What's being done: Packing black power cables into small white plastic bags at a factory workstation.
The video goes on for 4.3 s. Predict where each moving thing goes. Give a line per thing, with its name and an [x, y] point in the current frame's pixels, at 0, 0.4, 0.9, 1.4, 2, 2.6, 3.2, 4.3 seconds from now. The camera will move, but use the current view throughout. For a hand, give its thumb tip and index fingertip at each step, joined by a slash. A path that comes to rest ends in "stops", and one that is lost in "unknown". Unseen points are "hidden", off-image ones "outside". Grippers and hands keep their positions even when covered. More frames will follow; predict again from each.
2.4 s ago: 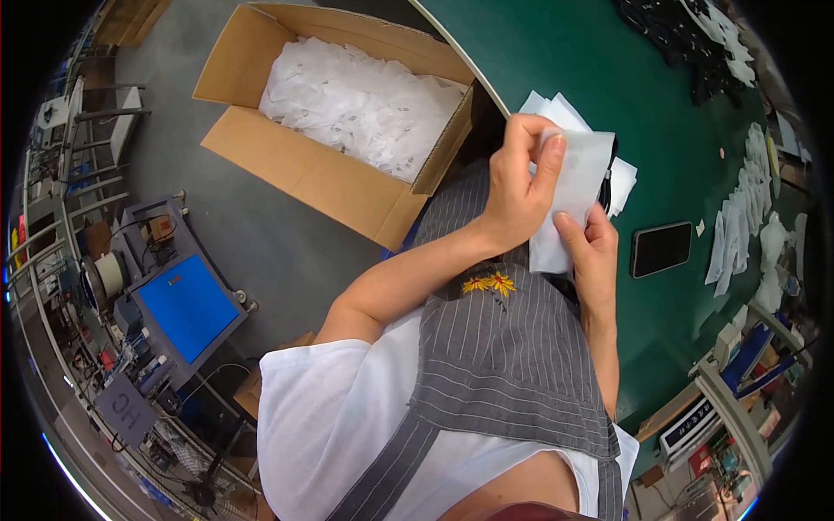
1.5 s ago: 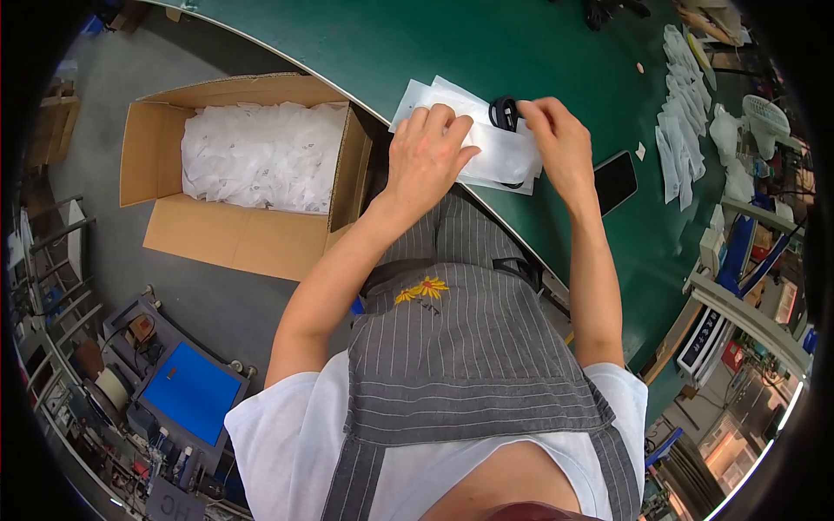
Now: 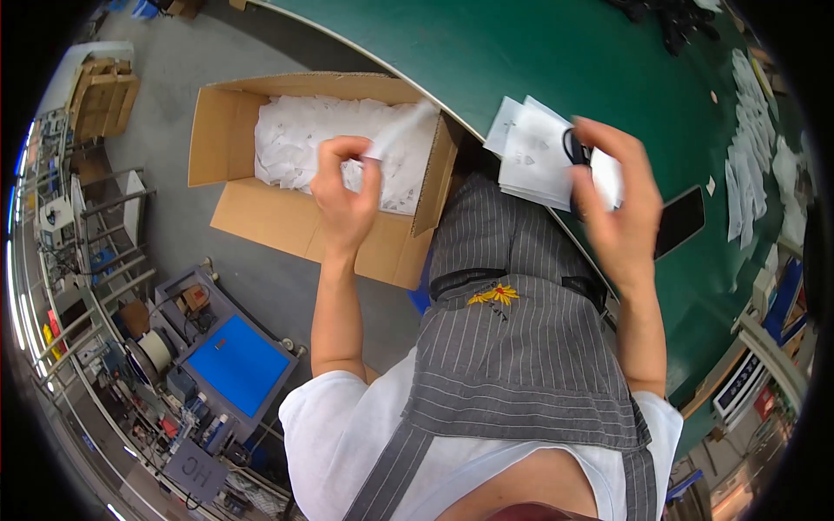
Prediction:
coiled black power cable: [579, 162] [579, 162] [579, 162] [579, 162] [579, 162] [579, 162] [565, 171] [555, 162]
small white plastic bag: [399, 132] [589, 275] [612, 279] [633, 305] [569, 188] [555, 178] [523, 160] [523, 160]
left hand: [373, 156]/[368, 149] [541, 211]/[539, 180] [559, 200]/[553, 208] [607, 231]/[603, 201] [495, 138]/[491, 135] [539, 164]/[544, 140] [459, 120]/[469, 104] [518, 290]/[529, 278]
right hand: [574, 174]/[587, 126] [581, 209]/[585, 198] [597, 224]/[596, 214] [604, 221]/[601, 210] [613, 188]/[610, 193] [578, 204]/[606, 160] [586, 200]/[592, 175] [571, 170]/[551, 153]

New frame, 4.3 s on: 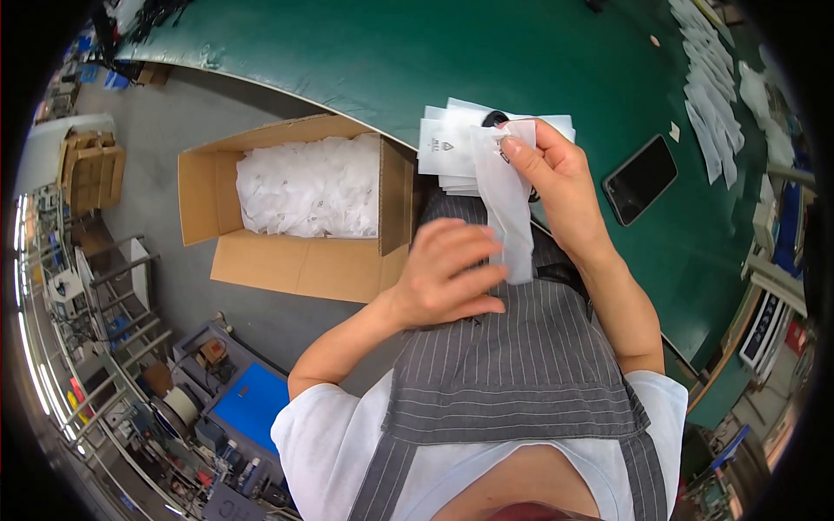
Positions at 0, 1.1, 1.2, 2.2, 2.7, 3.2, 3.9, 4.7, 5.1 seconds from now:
coiled black power cable: [500, 124] [500, 124] [500, 124] [500, 124] [500, 124] [501, 126] [528, 147] [509, 147] [509, 147]
small white plastic bag: [507, 198] [516, 219] [510, 214] [496, 195] [501, 167] [505, 156] [474, 145] stops
left hand: [490, 276]/[494, 260] [476, 156]/[472, 158] [470, 156]/[468, 159] [400, 163]/[409, 168] [422, 133]/[420, 133] [477, 162]/[484, 143] [462, 152]/[459, 138] [357, 192]/[351, 190] [320, 192]/[324, 185]
right hand: [509, 143]/[491, 132] [549, 210]/[533, 195] [549, 213]/[536, 203] [578, 187]/[556, 177] [559, 172]/[557, 179] [522, 120]/[540, 109] [516, 128]/[528, 107] [538, 116]/[532, 103] [499, 177]/[492, 138]

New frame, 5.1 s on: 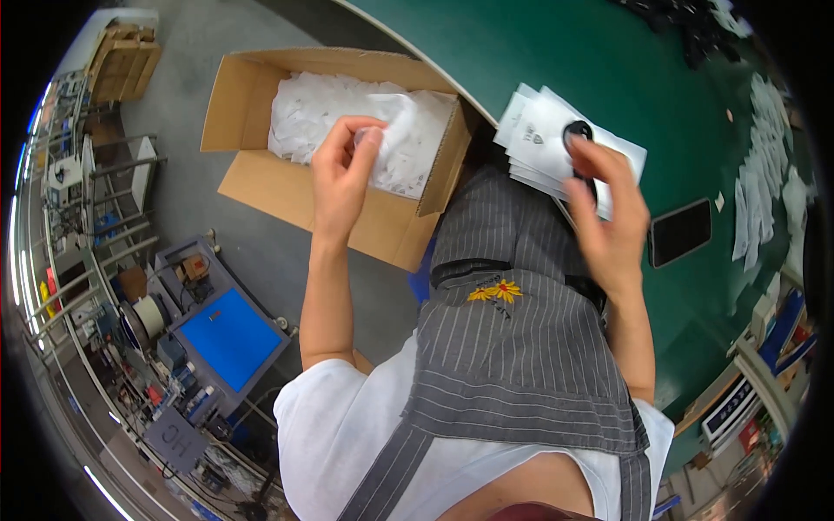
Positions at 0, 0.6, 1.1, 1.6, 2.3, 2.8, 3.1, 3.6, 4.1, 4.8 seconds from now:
coiled black power cable: [582, 164] [582, 164] [582, 164] [582, 164] [582, 164] [582, 164] [596, 165] [617, 166] [607, 152] [607, 152]
small white plastic bag: [391, 125] [629, 206] [630, 246] [629, 227] [604, 190] [532, 152] [604, 177] [572, 153] [564, 140] [564, 140]
left hand: [375, 137]/[381, 131] [520, 221]/[544, 215] [606, 161]/[607, 159] [578, 154]/[576, 142] [538, 123]/[533, 129] [436, 107]/[448, 122] [524, 108]/[524, 124] [543, 123]/[534, 118] [410, 142]/[402, 138] [384, 137]/[378, 138]
right hand: [573, 182]/[581, 143] [660, 172]/[642, 162] [645, 195]/[631, 181] [659, 160]/[636, 157] [638, 199]/[626, 196] [620, 181]/[627, 171] [568, 185]/[587, 162] [614, 182]/[641, 154] [620, 176]/[644, 151] [628, 202]/[632, 178]

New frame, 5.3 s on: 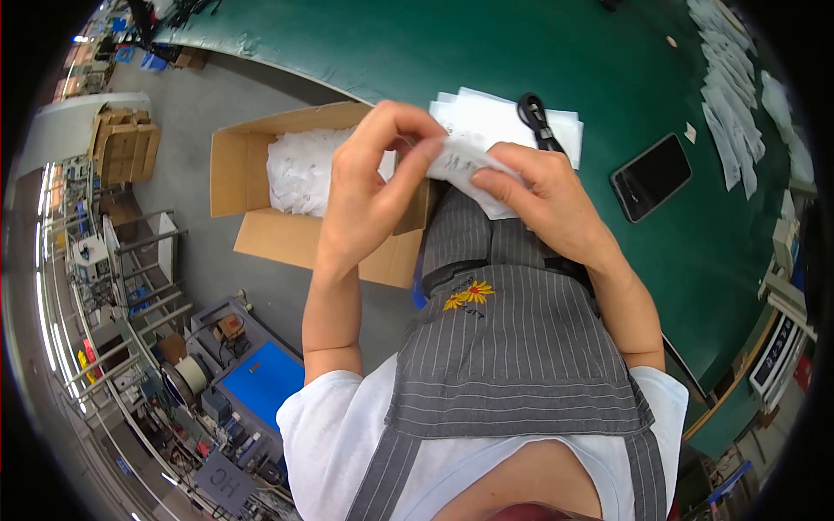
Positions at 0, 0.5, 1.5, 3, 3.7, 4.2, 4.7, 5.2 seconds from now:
small white plastic bag: [474, 173] [536, 189] [529, 200] [517, 135] [519, 148] [500, 124] stops
small white plastic bag: hidden hidden hidden hidden hidden [381, 170] [413, 153] [527, 192]
left hand: [434, 148]/[436, 133] [520, 159]/[513, 151] [496, 151]/[494, 157] [496, 138]/[497, 128] [509, 140]/[501, 119] [383, 171]/[378, 168] [406, 153]/[394, 134] [488, 142]/[495, 151]
right hand: [475, 186]/[478, 175] [546, 134]/[541, 140] [532, 134]/[532, 144] [558, 135]/[568, 125] [578, 148]/[590, 131] [577, 143]/[590, 114] [430, 162]/[429, 129] [527, 147]/[525, 149]

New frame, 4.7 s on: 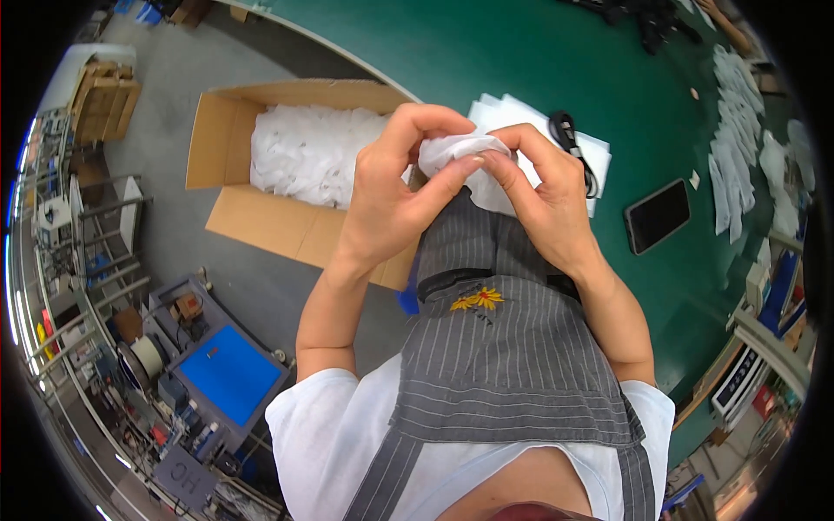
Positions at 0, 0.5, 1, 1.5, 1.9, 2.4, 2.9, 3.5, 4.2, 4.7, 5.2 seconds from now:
small white plastic bag: [472, 162] [574, 224] [576, 219] [534, 173] [541, 189] [551, 209] [541, 226] [517, 240] [546, 229] [542, 209] [535, 234]
left hand: [466, 160]/[458, 136] [554, 169]/[553, 178] [559, 190]/[545, 190] [485, 152]/[479, 158] [504, 144]/[503, 150] [479, 142]/[481, 157] [493, 151]/[484, 160] [504, 206]/[499, 210] [497, 162]/[492, 157] [475, 153]/[481, 162] [501, 184]/[502, 178]
right hand: [485, 175]/[492, 139] [584, 181]/[577, 180] [591, 172]/[576, 172] [579, 210]/[564, 191] [590, 208]/[588, 197] [644, 206]/[624, 179] [594, 203]/[590, 190] [535, 240]/[543, 215] [592, 236]/[573, 218] [608, 203]/[594, 213] [540, 229]/[542, 223]

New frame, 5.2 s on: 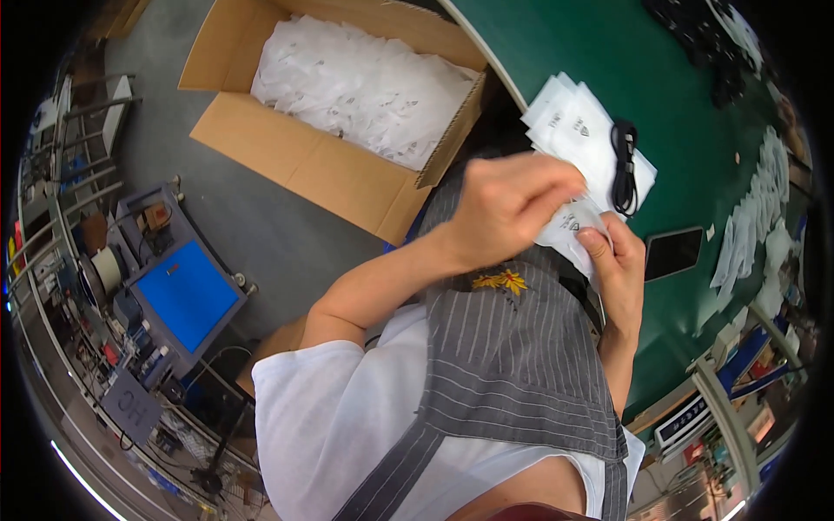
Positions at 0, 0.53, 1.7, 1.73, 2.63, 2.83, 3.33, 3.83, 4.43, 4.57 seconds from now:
small white plastic bag: [575, 237] [565, 224] [668, 212] [667, 212] [669, 206] [665, 201] [650, 198] [642, 203] [601, 257] [602, 242]
small white plastic bag: hidden hidden [610, 274] [610, 274] [602, 266] [591, 270] [598, 260] [602, 258] [598, 261] [597, 246]
left hand: [564, 176]/[567, 171] [410, 112]/[399, 106] [635, 238]/[635, 207] [635, 240]/[635, 209] [625, 210]/[617, 205] [612, 199]/[607, 195] [611, 164]/[631, 158] [622, 202]/[620, 181] [616, 197]/[615, 182] [619, 188]/[617, 178]
right hand: [575, 231]/[576, 225] [579, 208]/[578, 193] [624, 245]/[636, 232] [630, 246]/[636, 235] [655, 236]/[654, 229] [660, 232]/[648, 221] [640, 227]/[615, 212] [632, 228]/[617, 218] [641, 214]/[633, 198] [611, 231]/[602, 206]

